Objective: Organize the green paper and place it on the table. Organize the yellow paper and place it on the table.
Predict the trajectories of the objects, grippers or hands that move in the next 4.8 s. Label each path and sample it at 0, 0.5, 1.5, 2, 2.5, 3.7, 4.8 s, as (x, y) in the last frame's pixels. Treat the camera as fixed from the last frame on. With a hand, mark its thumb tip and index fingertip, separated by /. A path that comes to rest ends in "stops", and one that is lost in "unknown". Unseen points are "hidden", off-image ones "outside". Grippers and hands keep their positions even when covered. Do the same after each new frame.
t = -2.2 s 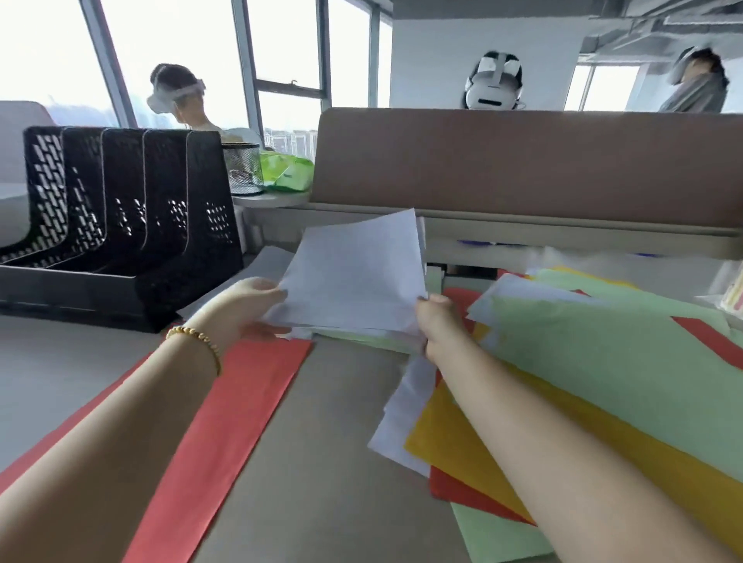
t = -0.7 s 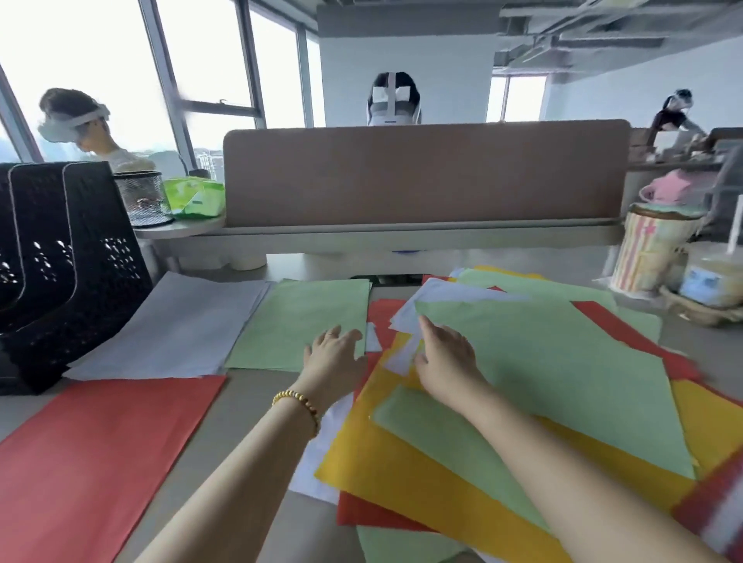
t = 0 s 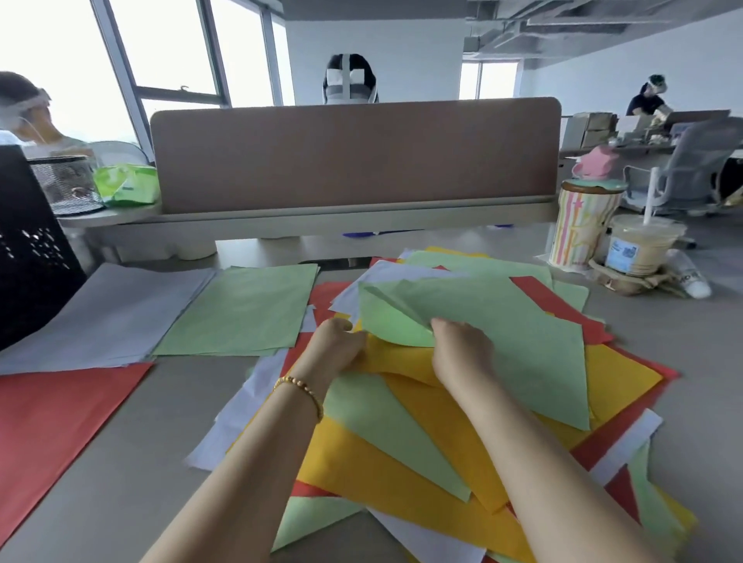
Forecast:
green paper sheets: (488, 331) (449, 310) (398, 306) (401, 351) (386, 286) (264, 285) (232, 313)
left hand: (363, 334)/(362, 335) (364, 331)/(370, 319) (373, 339)/(374, 316) (293, 300)/(331, 329) (318, 239)/(329, 249) (220, 311)/(200, 306) (325, 326)/(334, 311)
right hand: (456, 337)/(438, 331) (454, 312)/(427, 288) (461, 286)/(418, 305) (441, 332)/(434, 334) (435, 247)/(425, 264) (323, 308)/(317, 306) (379, 350)/(392, 320)

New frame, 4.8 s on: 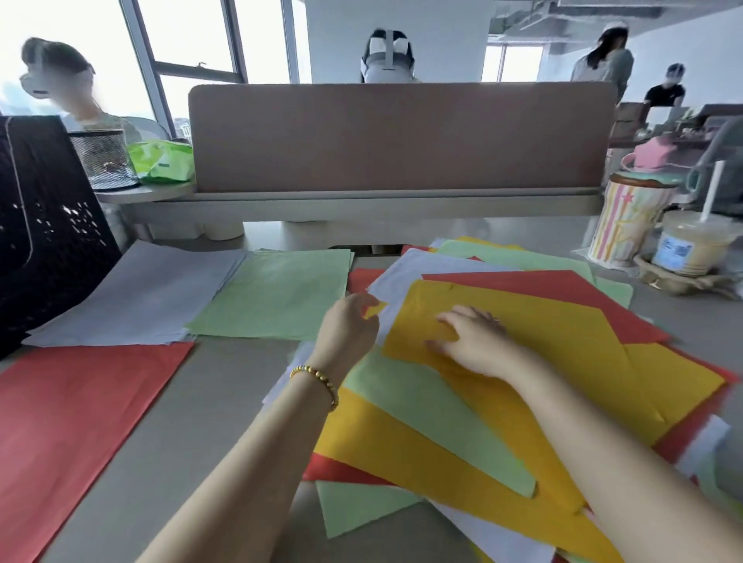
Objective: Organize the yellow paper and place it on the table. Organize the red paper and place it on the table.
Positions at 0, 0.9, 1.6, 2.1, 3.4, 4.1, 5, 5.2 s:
yellow paper sheet: (528, 342) (497, 291) (386, 406) (224, 483) (187, 505) stops
red paper sheet: (557, 290) (557, 290) (557, 290) (557, 290) (506, 296) (382, 359) (18, 430) outside
left hand: (368, 313)/(376, 298) (357, 295)/(388, 323) (332, 333)/(345, 325) (179, 380)/(172, 326) (380, 317)/(391, 330) (293, 352)/(306, 354) outside outside
right hand: (422, 340)/(433, 310) (514, 294)/(496, 285) (469, 317)/(452, 325) (312, 385)/(352, 324) (488, 323)/(469, 302) (434, 337)/(405, 334) (131, 412)/(159, 344) (81, 451)/(92, 400)

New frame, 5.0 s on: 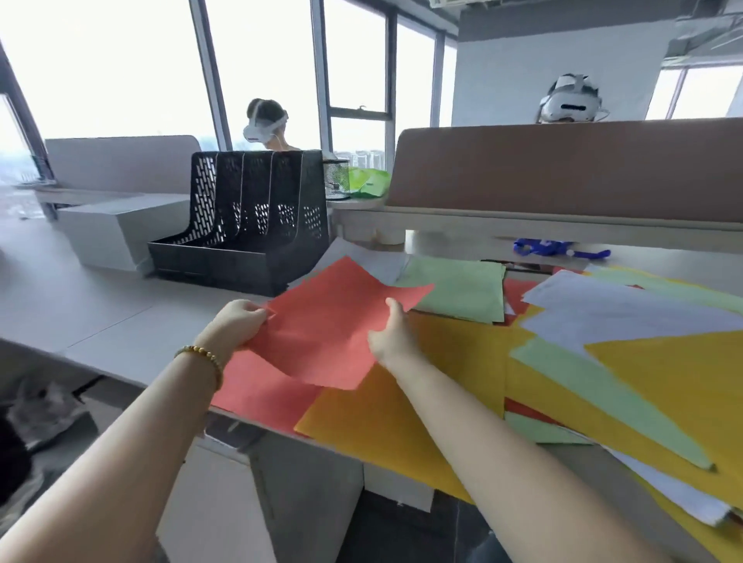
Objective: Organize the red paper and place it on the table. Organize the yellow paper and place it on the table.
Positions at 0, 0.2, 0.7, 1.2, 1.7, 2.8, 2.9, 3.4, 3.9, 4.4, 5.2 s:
red paper sheet: (327, 325) (291, 347) (309, 353) (380, 329) stops
yellow paper sheet: (691, 389) (691, 389) (691, 389) (691, 389) (691, 389) (711, 299) (708, 289) (525, 343) (438, 394) (412, 379) (412, 379)
red paper sheet: outside outside outside outside outside outside outside outside outside outside (648, 375)
left hand: (268, 314)/(273, 321) (236, 330)/(221, 319) (287, 334)/(273, 309) (505, 339)/(506, 315) (614, 345)/(591, 330) (555, 290)/(553, 290) (552, 284)/(552, 287) (449, 313)/(454, 285) (369, 336)/(380, 333) (525, 329)/(527, 316) (597, 329)/(580, 334)
right hand: (377, 333)/(390, 297) (348, 349)/(347, 324) (354, 350)/(363, 343) (599, 359)/(587, 346) (700, 379)/(735, 371) (736, 325)/outside outside/(708, 336) (586, 343)/(568, 342) (503, 378)/(524, 396) (672, 342)/(662, 356) (667, 352)/(673, 343)

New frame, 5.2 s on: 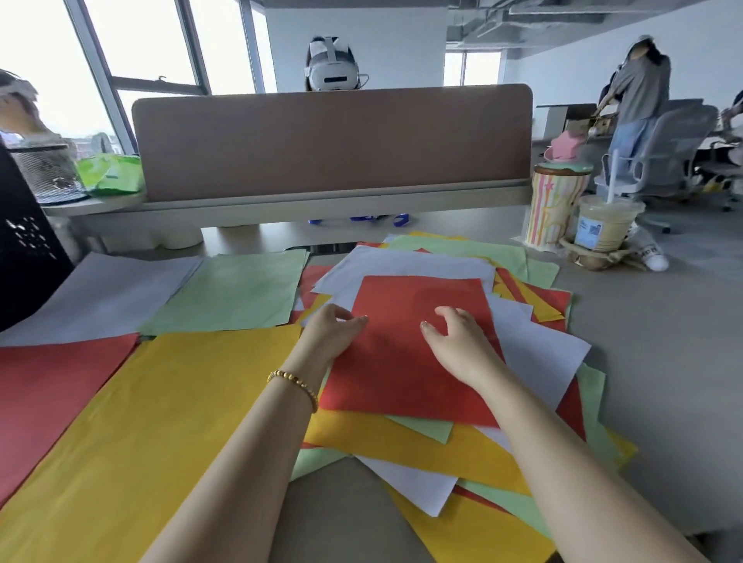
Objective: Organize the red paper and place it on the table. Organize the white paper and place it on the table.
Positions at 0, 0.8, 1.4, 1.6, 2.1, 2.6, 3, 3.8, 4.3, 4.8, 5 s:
red paper sheet: (412, 346) (436, 360) (407, 303) (343, 303) (123, 379) (40, 428) (32, 414) stops
white paper sheets: (412, 267) (412, 267) (412, 267) (412, 267) (412, 267) (412, 267) (412, 267) (412, 267) (429, 309) (383, 352) (351, 324)
left hand: (367, 311)/(356, 319) (367, 324)/(368, 345) (347, 302)/(361, 296) (266, 293)/(278, 293) outside outside (40, 404)/(36, 376) (307, 311)/(313, 301) (344, 285)/(353, 294) (340, 316)/(345, 313) (294, 291)/(290, 292)
right hand: (423, 320)/(433, 306) (473, 304)/(488, 299) (472, 299)/(499, 284) (408, 294)/(412, 305) (162, 373)/(187, 326) (44, 424)/(53, 397) (172, 359)/(171, 364) (374, 348)/(387, 343) (419, 285)/(410, 296) (406, 274)/(384, 290) (438, 292)/(437, 277)

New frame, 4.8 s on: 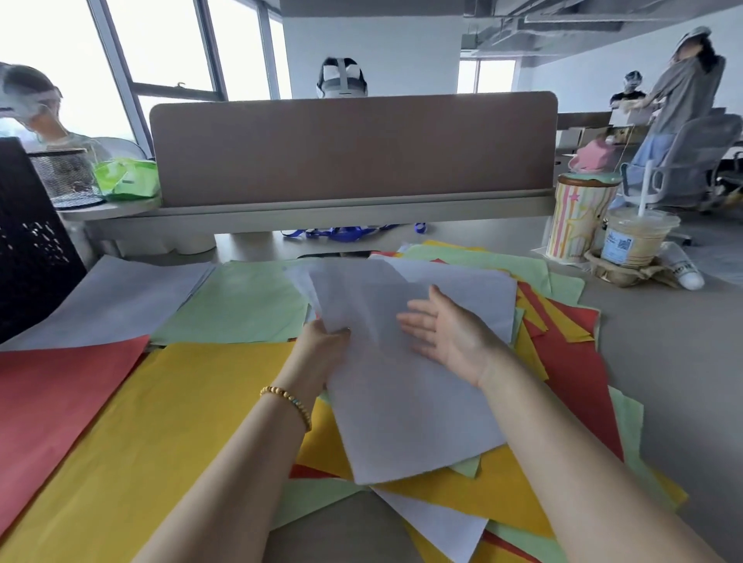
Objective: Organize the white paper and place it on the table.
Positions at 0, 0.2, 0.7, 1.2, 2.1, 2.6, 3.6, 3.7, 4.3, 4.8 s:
white paper sheets: (401, 371) (366, 339) (374, 371) (335, 323) (367, 341) (373, 363) (392, 336) (387, 304) (390, 249) (366, 249)
left hand: (355, 331)/(360, 328) (308, 304)/(303, 304) (299, 329)/(289, 327) (273, 317)/(273, 315) (309, 315)/(323, 319) (325, 316)/(321, 298) (313, 291)/(321, 279) (311, 256)/(316, 237) (317, 204)/(300, 190) (278, 235)/(296, 240)
right hand: (426, 289)/(402, 304) (459, 308)/(457, 291) (451, 324)/(460, 331) (451, 313)/(450, 295) (384, 335)/(393, 348) (362, 298)/(367, 350) (450, 283)/(444, 282) (454, 248)/(443, 254) (454, 179)/(448, 181) (431, 257)/(420, 268)

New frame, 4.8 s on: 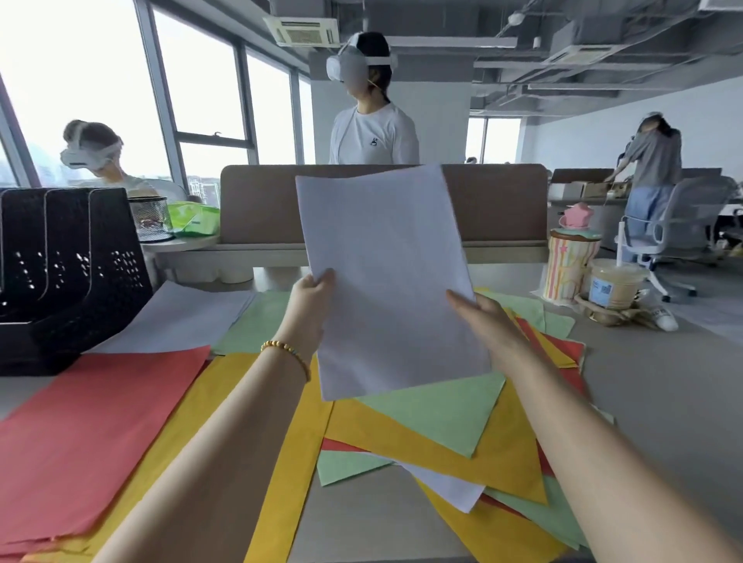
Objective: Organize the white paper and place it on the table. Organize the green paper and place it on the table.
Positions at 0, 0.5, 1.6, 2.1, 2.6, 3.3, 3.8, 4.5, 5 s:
white paper sheets: (392, 284) (281, 296) (182, 324) stops
green paper sheet: (441, 412) (441, 412) (441, 412) (441, 412) (441, 412) (422, 307) (328, 298) (286, 314) (285, 319)
left hand: (332, 270)/(345, 275) (224, 340)/(223, 302) (114, 345)/(118, 344) (241, 327)/(239, 316) (383, 352)/(378, 343) (359, 331)/(366, 331) (298, 317)/(288, 302) (235, 340)/(242, 335) (402, 358)/(392, 347)
right hand: (444, 291)/(435, 299) (331, 296)/(331, 303) (218, 332)/(217, 346) (325, 328)/(308, 319) (454, 342)/(452, 332) (458, 336)/(481, 327) (376, 320)/(372, 316) (328, 335)/(337, 334) (428, 349)/(443, 340)

